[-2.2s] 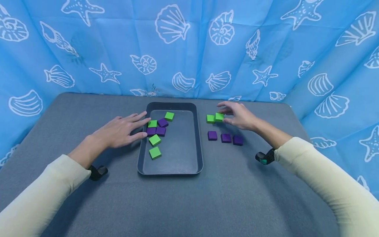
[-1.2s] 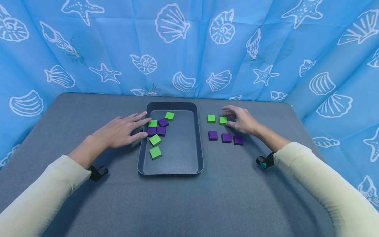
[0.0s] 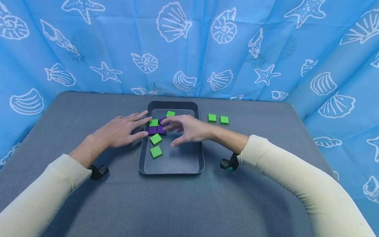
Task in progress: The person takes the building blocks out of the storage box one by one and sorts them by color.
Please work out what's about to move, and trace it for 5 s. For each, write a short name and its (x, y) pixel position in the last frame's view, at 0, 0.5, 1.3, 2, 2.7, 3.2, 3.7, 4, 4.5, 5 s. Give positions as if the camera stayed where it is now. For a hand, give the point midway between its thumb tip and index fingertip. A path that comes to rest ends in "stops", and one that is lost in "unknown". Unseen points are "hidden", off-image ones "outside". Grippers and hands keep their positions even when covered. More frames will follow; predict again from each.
green block: (156, 152) (156, 152) (156, 152) (171, 138) (212, 116) (231, 114) (237, 121) stops
right hand: (170, 134) (161, 144) (159, 148) (175, 134) (217, 113) (237, 113) (243, 119) (243, 120) (240, 113) (206, 108)

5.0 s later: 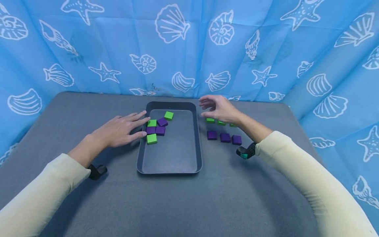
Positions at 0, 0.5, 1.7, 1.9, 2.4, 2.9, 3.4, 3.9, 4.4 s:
green block: (169, 116) (169, 116) (168, 116) (169, 115) (169, 114) (169, 109) (178, 106) (203, 109) (227, 113)
right hand: (204, 109) (181, 111) (172, 113) (172, 113) (172, 112) (173, 105) (182, 104) (208, 106) (233, 111)

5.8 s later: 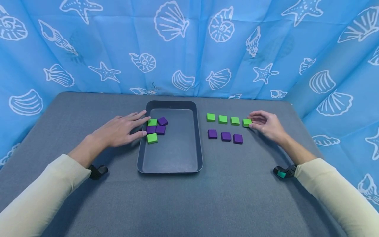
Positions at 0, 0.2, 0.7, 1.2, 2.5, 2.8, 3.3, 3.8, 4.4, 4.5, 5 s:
purple block: (162, 121) (162, 121) (162, 121) (162, 121) (162, 121) (162, 121) (162, 121) (162, 120) (171, 117) (174, 118) (207, 124)
right hand: (254, 121) (253, 121) (245, 114) (212, 112) (170, 117) (168, 115) (166, 117) (166, 117) (175, 114) (179, 115) (212, 121)

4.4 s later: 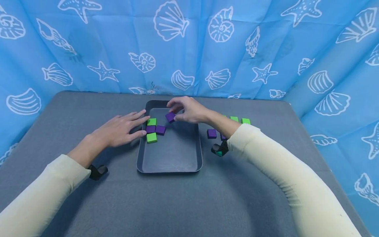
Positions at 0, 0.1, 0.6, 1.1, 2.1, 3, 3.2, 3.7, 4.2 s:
purple block: (171, 117) (174, 118) (206, 124) (237, 132) (249, 140) stops
right hand: (175, 114) (179, 115) (212, 121) (244, 129) (256, 138) (226, 116) (210, 112) (180, 119) (167, 125)

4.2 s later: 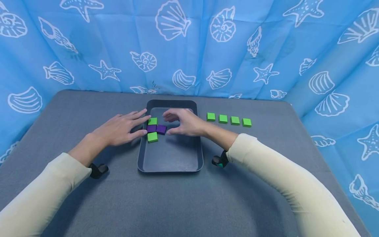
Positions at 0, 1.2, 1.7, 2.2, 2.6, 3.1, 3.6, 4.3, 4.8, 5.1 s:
purple block: (162, 130) (161, 129) (161, 128) (170, 131) (192, 133) (226, 132) (249, 134) (264, 139) (263, 141) (262, 143)
right hand: (168, 125) (163, 126) (164, 124) (173, 127) (195, 130) (229, 128) (253, 132) (268, 137) (267, 140) (263, 135)

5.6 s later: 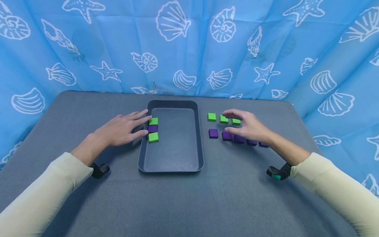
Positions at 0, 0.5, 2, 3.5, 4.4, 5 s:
green block: (153, 137) (153, 137) (151, 139) (191, 117) (246, 115) (258, 123)
right hand: (227, 122) (183, 124) (155, 137) (195, 115) (251, 113) (264, 122)

